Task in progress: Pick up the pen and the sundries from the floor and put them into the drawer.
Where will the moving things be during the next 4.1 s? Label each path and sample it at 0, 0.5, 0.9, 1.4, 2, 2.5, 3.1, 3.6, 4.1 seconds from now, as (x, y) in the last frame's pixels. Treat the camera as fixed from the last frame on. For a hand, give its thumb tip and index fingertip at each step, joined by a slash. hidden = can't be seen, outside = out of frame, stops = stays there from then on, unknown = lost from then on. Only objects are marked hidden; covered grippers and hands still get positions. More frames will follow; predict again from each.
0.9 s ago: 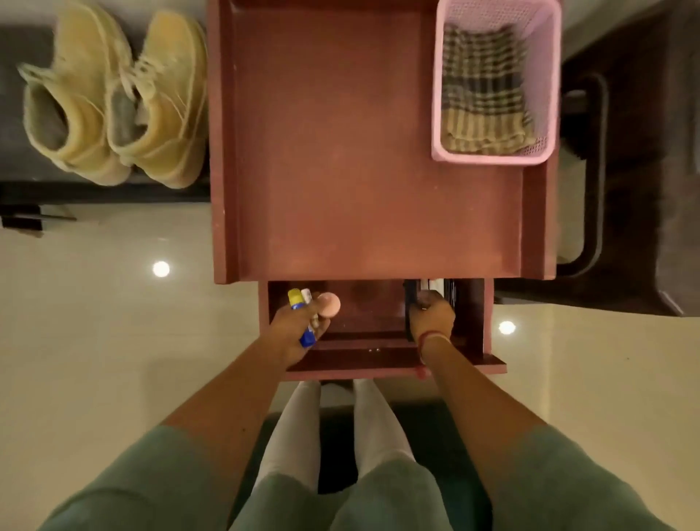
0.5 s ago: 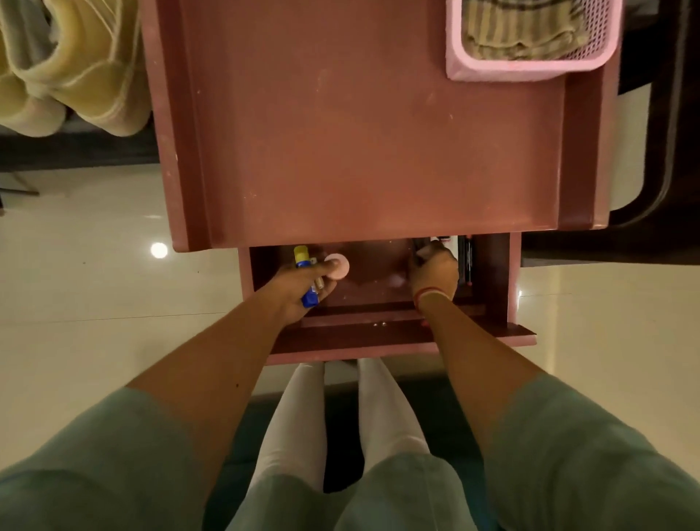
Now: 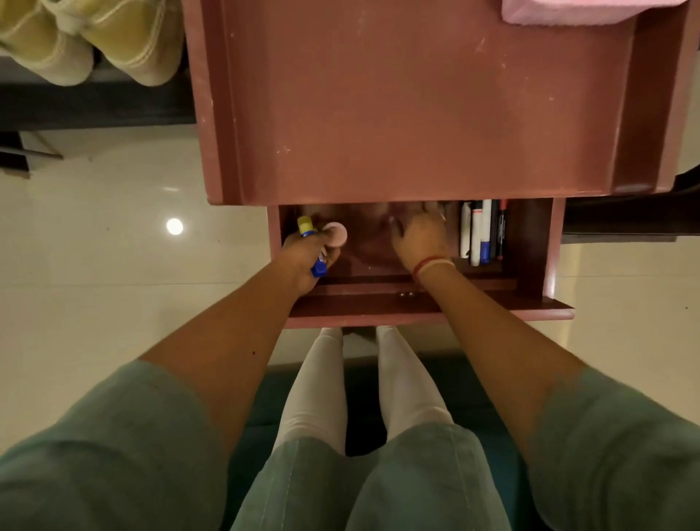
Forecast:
blue glue stick with yellow cap: (313, 245) (313, 258) (312, 258) (322, 257) (347, 243) (323, 248) (331, 247) (319, 248) (330, 247)
small round pink container: (334, 234) (334, 245) (334, 247) (348, 248) (385, 227) (405, 212) (431, 221) stops
small white tube: hidden hidden hidden hidden (362, 236) (340, 246) (353, 241) (350, 235) (410, 222)
small copper-colored battery: hidden hidden hidden hidden hidden hidden hidden (337, 251) (399, 229)
left hand: (337, 235)/(332, 231) (332, 243)/(326, 236) (332, 243)/(327, 237) (346, 246)/(343, 240) (375, 234)/(374, 226) (343, 238)/(350, 232) (357, 234)/(352, 231) (341, 241)/(344, 232) (348, 239)/(354, 230)
right hand: (396, 216)/(408, 207) (343, 192)/(341, 190) (399, 229)/(385, 207) (444, 221)/(439, 199) (380, 234)/(393, 220) (403, 218)/(411, 208) (379, 215)/(374, 205) (356, 249)/(344, 226) (406, 228)/(418, 217)

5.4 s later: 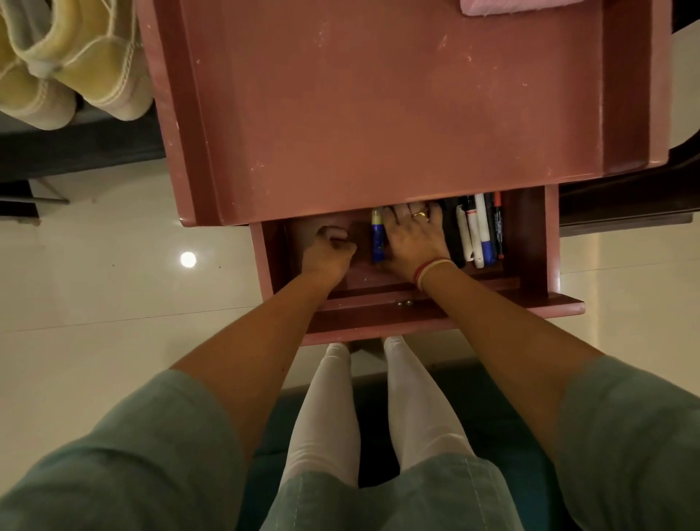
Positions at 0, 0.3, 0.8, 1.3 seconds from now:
reddish-brown drawer: (409, 265) (409, 265) (427, 267) (424, 226)
left hand: (352, 241)/(346, 234) (344, 269)/(331, 239) (290, 290)/(294, 315) (245, 252)/(287, 257)
right hand: (380, 259)/(385, 204) (410, 266)/(409, 220) (528, 276)/(588, 288) (592, 238)/(515, 232)

